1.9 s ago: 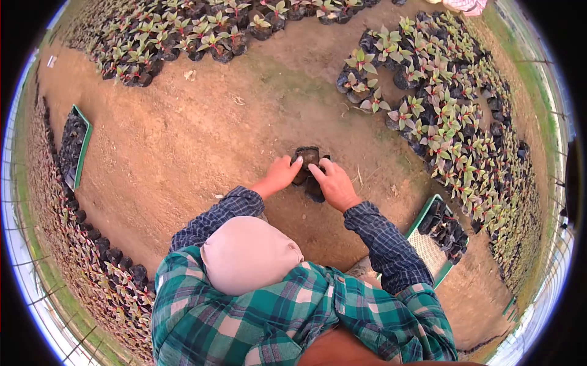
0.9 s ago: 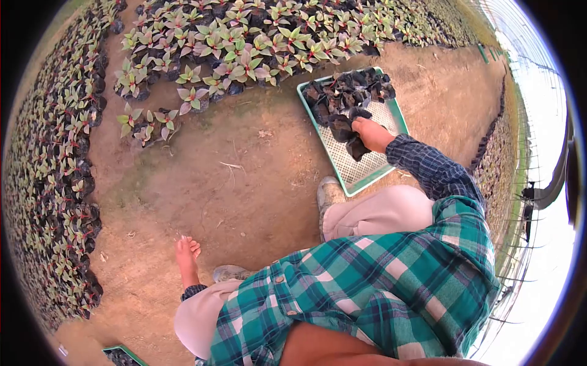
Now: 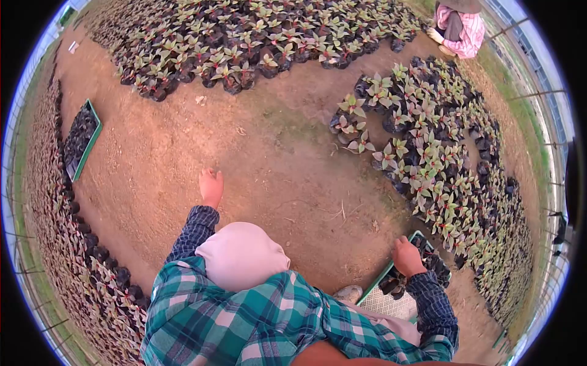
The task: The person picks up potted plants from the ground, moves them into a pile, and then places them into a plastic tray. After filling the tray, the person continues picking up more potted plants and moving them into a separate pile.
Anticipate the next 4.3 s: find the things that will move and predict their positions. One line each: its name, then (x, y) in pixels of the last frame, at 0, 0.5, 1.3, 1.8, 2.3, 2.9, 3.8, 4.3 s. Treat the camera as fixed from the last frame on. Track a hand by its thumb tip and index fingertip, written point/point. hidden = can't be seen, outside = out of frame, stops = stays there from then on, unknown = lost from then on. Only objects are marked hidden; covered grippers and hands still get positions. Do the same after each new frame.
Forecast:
pair of bagged seedlings, green and yellowish: (347, 117) (347, 117) (347, 117) (343, 115) (349, 117) (335, 103) (188, 90) (173, 94)
left hand: (220, 172)/(212, 171) (152, 172)/(138, 180) (151, 154)/(140, 163) (151, 157)/(139, 167) (150, 155)/(138, 165) (150, 155)/(138, 164) stops
right hand: (394, 250)/(396, 245) (296, 177)/(295, 171) (271, 166)/(281, 157) (339, 108)/(344, 114) (346, 115)/(353, 120) (311, 108)/(322, 106) (189, 98)/(192, 96) (198, 102)/(198, 98)

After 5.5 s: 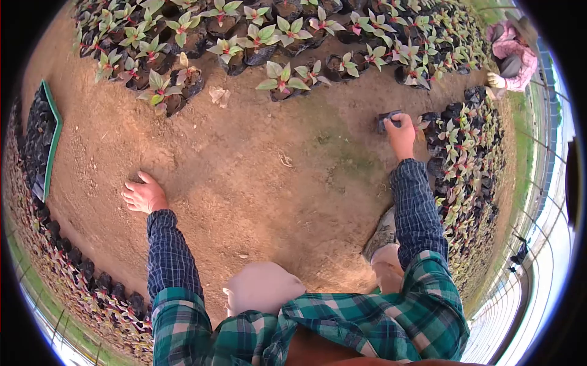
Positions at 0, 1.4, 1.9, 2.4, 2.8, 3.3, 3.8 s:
pink-green seedling in black bag: (396, 122) (197, 119) stops
large green seedling in black bag: hidden (400, 122) (258, 99) (243, 83) stops
small seedling in black bag: hidden hidden (403, 183) (403, 183) (403, 183) (408, 181) (336, 148)
right hand: (388, 121)/(395, 118) (395, 134)/(402, 137) (241, 122)/(244, 117) (234, 126)/(232, 116) (202, 148)/(204, 142) (395, 195)/(408, 189) (331, 167)/(338, 166)

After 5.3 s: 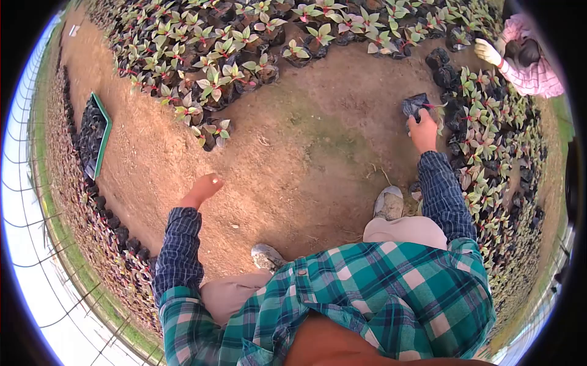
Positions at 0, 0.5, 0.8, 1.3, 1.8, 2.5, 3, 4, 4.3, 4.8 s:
small seedling in black bag: (419, 106) (262, 92) (269, 97) stops
pinkish-leaved seedling in black bag: hidden hidden (469, 115) (470, 113) (340, 62) (323, 71) stops
pair of black soil bags: hidden (443, 67) (443, 67) (443, 67) (443, 67) (440, 65) (391, 135) stops
pair of green seedlings in black bags: hidden hidden (472, 89) (472, 89) (472, 89) (472, 89) (472, 89) (392, 57) (360, 63) (363, 63)
left hand: (223, 182)/(216, 182) (277, 181)/(247, 160) (273, 182)/(244, 163) (271, 183)/(245, 162) stops
right hand: (409, 115)/(415, 114) (260, 116)/(261, 115) (374, 94)/(377, 85) (449, 109)/(453, 108) (335, 87)/(334, 82) (435, 74)/(437, 71) (401, 145)/(404, 139) (388, 80)/(392, 75) (366, 82)/(365, 75) (462, 104)/(469, 104)

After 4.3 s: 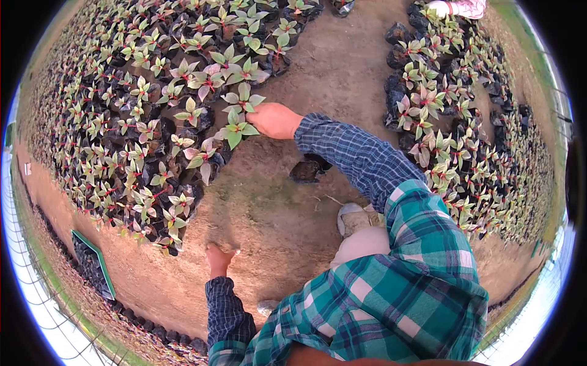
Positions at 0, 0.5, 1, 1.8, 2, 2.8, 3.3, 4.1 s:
pair of grey-green seedlings in black bags: hidden (412, 69) (406, 53) (330, 23) stops
pair of black soil bags: (397, 36) (397, 36) (397, 36) (397, 36) (398, 33) (370, 80) (327, 181) (331, 177)
right hand: (259, 127)/(254, 120) (381, 71)/(388, 65) (396, 60)/(404, 57) (348, 37)/(343, 30) (393, 34)/(403, 31) (381, 76)/(378, 67) (334, 182)/(328, 174) (404, 136)/(407, 125)

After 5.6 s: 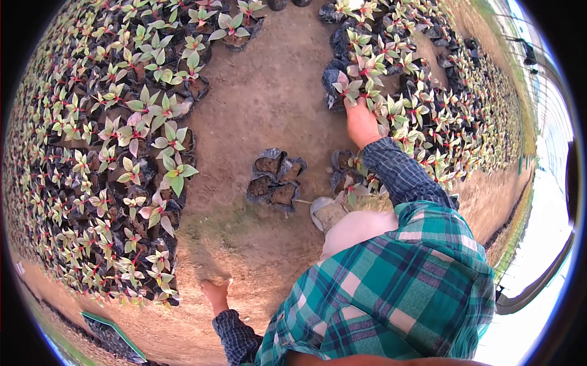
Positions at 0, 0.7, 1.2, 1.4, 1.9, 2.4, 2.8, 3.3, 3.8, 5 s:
reddish seedlings in black bags: (341, 89) (298, 69) (217, 77) stops
single black soil bag: hidden hidden (335, 73) (335, 73) (303, 130) (298, 148) stops
pink-green seedling in black bag: (369, 70) (369, 70) (369, 70) (369, 70) (369, 70) (361, 70) (341, 71) (280, 47) stops
small green seedling in black bag: hidden hidden hidden hidden (358, 40) (358, 40) (358, 40) (358, 40) (352, 46) (314, 45)
right hand: (354, 114)/(348, 98) (315, 82)/(315, 77) (284, 83)/(278, 74) (340, 86)/(345, 79) (308, 149)/(310, 143) (367, 72)/(371, 61) (353, 69)/(351, 62) (307, 51)/(308, 48) (358, 67)/(359, 50) (374, 59)/(382, 54)

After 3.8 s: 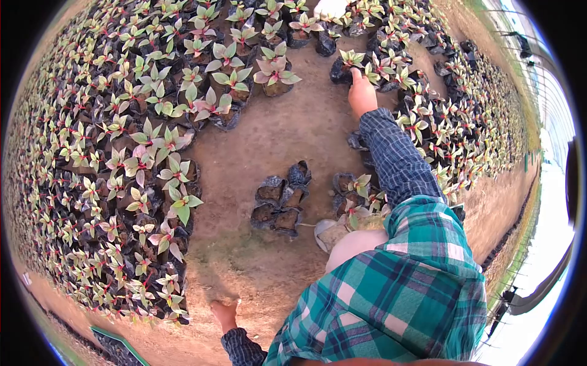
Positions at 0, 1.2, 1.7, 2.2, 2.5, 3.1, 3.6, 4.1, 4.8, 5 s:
pair of black soil bags: (266, 204) (266, 204) (266, 204) (266, 204) (266, 204) (266, 204) (266, 204) (267, 201) (301, 230) (294, 232)
pair of black soil bags: (289, 210) (289, 210) (289, 210) (289, 210) (289, 210) (289, 210) (289, 210) (284, 221) (302, 255) (293, 258)
small green seedling in black bag: (347, 67) (308, 70) stops
pair of bagged seedlings, purple and green: (382, 73) (382, 73) (376, 70) (264, 116) (220, 153) stops
single black soil bag: hidden hidden hidden (368, 63) (368, 63) (359, 71) (312, 153) stops
left hand: (239, 301)/(217, 300) (239, 301)/(215, 300) (237, 300)/(216, 299) (239, 302)/(216, 302) (237, 300)/(215, 300) (239, 301)/(217, 301) (239, 300)/(215, 301) (236, 297)/(216, 298) (238, 297)/(227, 299) (240, 297)/(228, 303)
right hand: (354, 87)/(355, 70) (370, 77)/(377, 71) (377, 83)/(380, 83) (280, 134)/(282, 129) (250, 163)/(243, 157) (359, 75)/(358, 57) (318, 168)/(303, 159) (286, 216)/(278, 211) (315, 252)/(315, 250) (305, 254)/(305, 249)

